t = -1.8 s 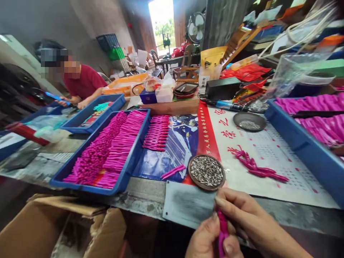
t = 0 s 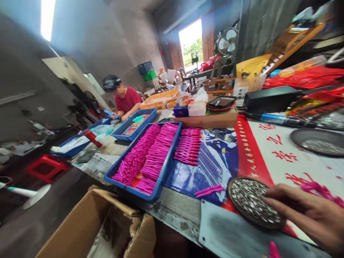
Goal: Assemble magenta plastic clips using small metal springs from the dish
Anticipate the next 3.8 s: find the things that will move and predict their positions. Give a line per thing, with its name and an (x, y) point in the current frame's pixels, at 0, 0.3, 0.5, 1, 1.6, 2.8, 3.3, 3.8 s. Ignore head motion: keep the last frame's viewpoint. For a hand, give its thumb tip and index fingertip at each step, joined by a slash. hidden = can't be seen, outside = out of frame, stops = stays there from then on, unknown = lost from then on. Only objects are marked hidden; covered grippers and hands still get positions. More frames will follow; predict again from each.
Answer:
small metal spring: hidden (295, 231) outside outside outside hidden hidden hidden
right hand: (261, 198)/(264, 201) (303, 232)/(321, 251) (319, 254)/outside outside outside outside outside outside

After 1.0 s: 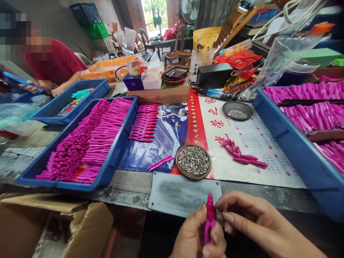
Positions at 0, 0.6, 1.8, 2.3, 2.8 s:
magenta plastic clip: (210, 217) (207, 216) (223, 244) (245, 257) outside
left hand: (208, 203)/(213, 237) (204, 203)/(211, 223) (215, 223)/outside outside/(245, 256) outside/(246, 254)
right hand: (222, 212)/(216, 213) (217, 214)/(217, 221) (224, 218)/(222, 234) (245, 233)/(236, 242) (241, 227)/(235, 239)

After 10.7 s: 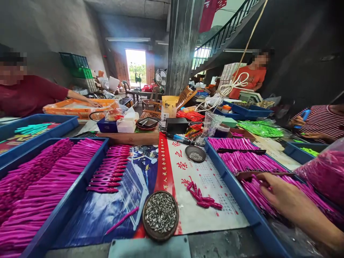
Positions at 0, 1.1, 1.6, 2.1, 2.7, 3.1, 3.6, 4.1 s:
pair of magenta clip legs: hidden hidden hidden outside outside outside outside (179, 252)

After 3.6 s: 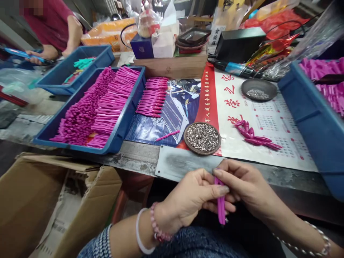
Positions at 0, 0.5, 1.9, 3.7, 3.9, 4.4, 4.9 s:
pair of magenta clip legs: (221, 201) (221, 158) (244, 185) (220, 202) (221, 206) (223, 209) (222, 207)
magenta pointed clip head: hidden hidden hidden (235, 190) (243, 189) (235, 188) (233, 187)
left hand: (233, 186)/(224, 185) (233, 162)/(225, 162) (256, 185)/(242, 183) (219, 186)/(222, 202) (221, 188)/(227, 202) (222, 188)/(230, 205) (219, 187)/(229, 203)
right hand: (214, 170)/(222, 182) (220, 155)/(220, 158) (242, 168)/(247, 182) (235, 187)/(229, 190) (239, 189)/(236, 188) (232, 168)/(226, 183) (232, 173)/(224, 180)

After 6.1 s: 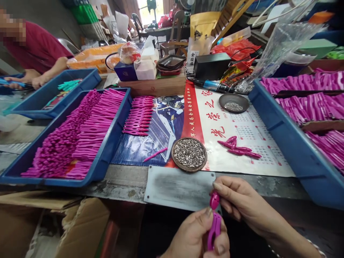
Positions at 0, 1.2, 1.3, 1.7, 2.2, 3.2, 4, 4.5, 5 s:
pair of magenta clip legs: (214, 231) (220, 239) (218, 238) (215, 242) (209, 231) (184, 206) (187, 207) (187, 207) (191, 212)
magenta pointed clip head: (214, 200) (222, 211) (221, 210) (216, 223) (210, 211) (184, 187) (188, 188) (187, 189) (192, 192)
small metal spring: hidden hidden hidden hidden hidden hidden (189, 155) (191, 171) (197, 197)
left hand: (211, 209)/(222, 225) (214, 214)/(230, 234) (213, 215)/(229, 234) (209, 215)/(226, 234) (201, 206)/(216, 218) (175, 192)/(191, 197) (181, 190)/(195, 197) (180, 191)/(194, 199) (186, 190)/(196, 213)
right hand: (211, 184)/(217, 200) (221, 192)/(216, 201) (221, 191)/(215, 200) (213, 204)/(209, 217) (208, 193)/(206, 206) (186, 149)/(187, 156) (188, 153)/(192, 152) (190, 170)/(192, 166) (195, 196)/(201, 197)

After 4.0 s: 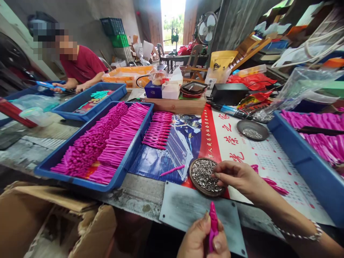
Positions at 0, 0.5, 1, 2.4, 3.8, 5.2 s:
pair of magenta clip legs: (213, 235) (212, 235) (217, 242) outside (213, 236) (219, 218)
magenta pointed clip head: (213, 213) (212, 214) (217, 219) (227, 236) (214, 213) (220, 198)
small metal spring: (212, 176) (217, 194) (224, 226) (231, 247) (220, 218) hidden
left hand: (206, 214)/(221, 225) (206, 215)/(219, 228) (212, 214)/(222, 245) (222, 235)/(225, 247) (209, 210)/(220, 231) (215, 196)/(225, 208)
right hand: (212, 174)/(214, 174) (218, 193)/(217, 189) (223, 223)/(229, 226) (225, 242)/(219, 223) (223, 218)/(224, 226) (219, 205)/(215, 206)

